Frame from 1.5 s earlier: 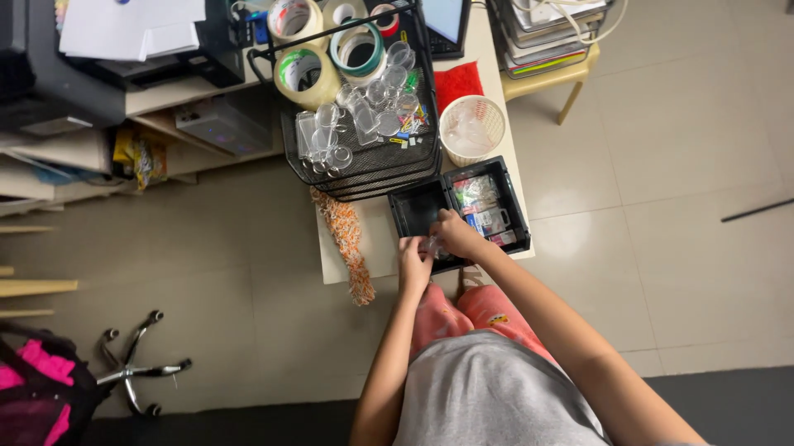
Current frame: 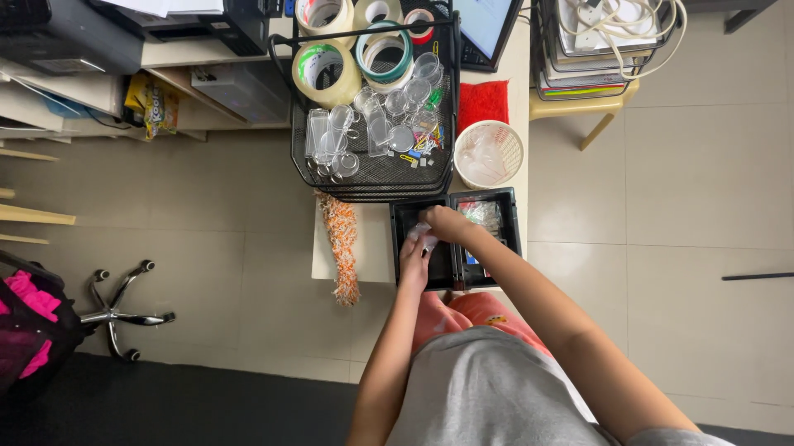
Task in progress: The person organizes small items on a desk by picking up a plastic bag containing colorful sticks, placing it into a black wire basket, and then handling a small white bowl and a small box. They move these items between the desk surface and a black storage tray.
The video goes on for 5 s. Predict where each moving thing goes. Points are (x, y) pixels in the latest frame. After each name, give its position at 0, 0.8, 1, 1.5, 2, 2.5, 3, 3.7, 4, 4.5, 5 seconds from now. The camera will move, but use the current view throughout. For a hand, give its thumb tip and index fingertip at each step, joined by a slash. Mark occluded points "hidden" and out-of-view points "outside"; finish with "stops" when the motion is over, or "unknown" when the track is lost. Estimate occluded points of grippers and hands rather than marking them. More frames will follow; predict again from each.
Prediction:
small crumpled clear plastic packet: (424, 237) (427, 236) (429, 235) (435, 244) (427, 262) stops
clear plastic sleeve bag: hidden hidden hidden hidden hidden hidden (481, 192) (489, 197) (466, 204) (418, 194) (357, 223)
left hand: (422, 235)/(423, 226) (431, 243)/(407, 226) (432, 243)/(418, 225) (438, 246)/(433, 233) (368, 201)/(370, 194) (388, 182)/(390, 173) (428, 194)/(433, 188) (460, 212)/(455, 182) (465, 236)/(460, 195) (388, 212)/(390, 198) (370, 231)/(359, 220)
right hand: (427, 237)/(426, 226) (450, 246)/(444, 234) (450, 246)/(445, 234) (447, 245)/(444, 237) (401, 187)/(396, 176) (399, 203)/(400, 167) (476, 200)/(481, 183) (491, 190)/(496, 184) (473, 189)/(479, 188) (441, 186)/(449, 179) (355, 229)/(363, 218)

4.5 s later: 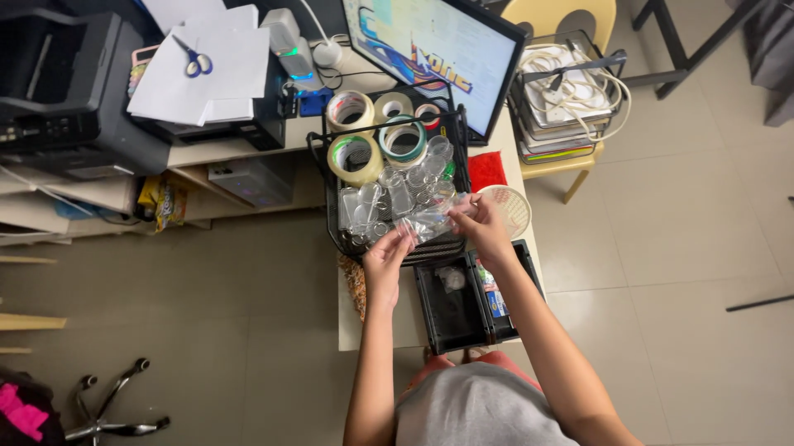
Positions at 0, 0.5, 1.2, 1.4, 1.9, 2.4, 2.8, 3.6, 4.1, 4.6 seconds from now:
clear plastic sleeve bag: (433, 221) (384, 249) (355, 246) (360, 242) (370, 232) (385, 220) (385, 229) (408, 209) (404, 217) (394, 239)
clear rectangular acrylic keychain: (399, 197) (399, 197) (400, 197) (397, 193) (398, 205) (405, 245) (408, 260) (395, 253) (397, 234) (394, 250)
left hand: (408, 239)/(408, 227) (395, 256)/(385, 247) (353, 251)/(353, 243) (358, 245)/(357, 237) (369, 230)/(365, 228) (398, 241)/(383, 205) (399, 242)/(383, 209) (400, 238)/(380, 210) (404, 244)/(385, 211) (395, 229)/(382, 211)
right hand: (453, 211)/(458, 205) (384, 254)/(389, 244) (397, 199)/(397, 182) (398, 204)/(401, 177) (402, 195)/(402, 177) (408, 224)/(396, 207) (406, 239)/(388, 224) (431, 188)/(431, 167) (418, 202)/(412, 187) (399, 225)/(391, 215)

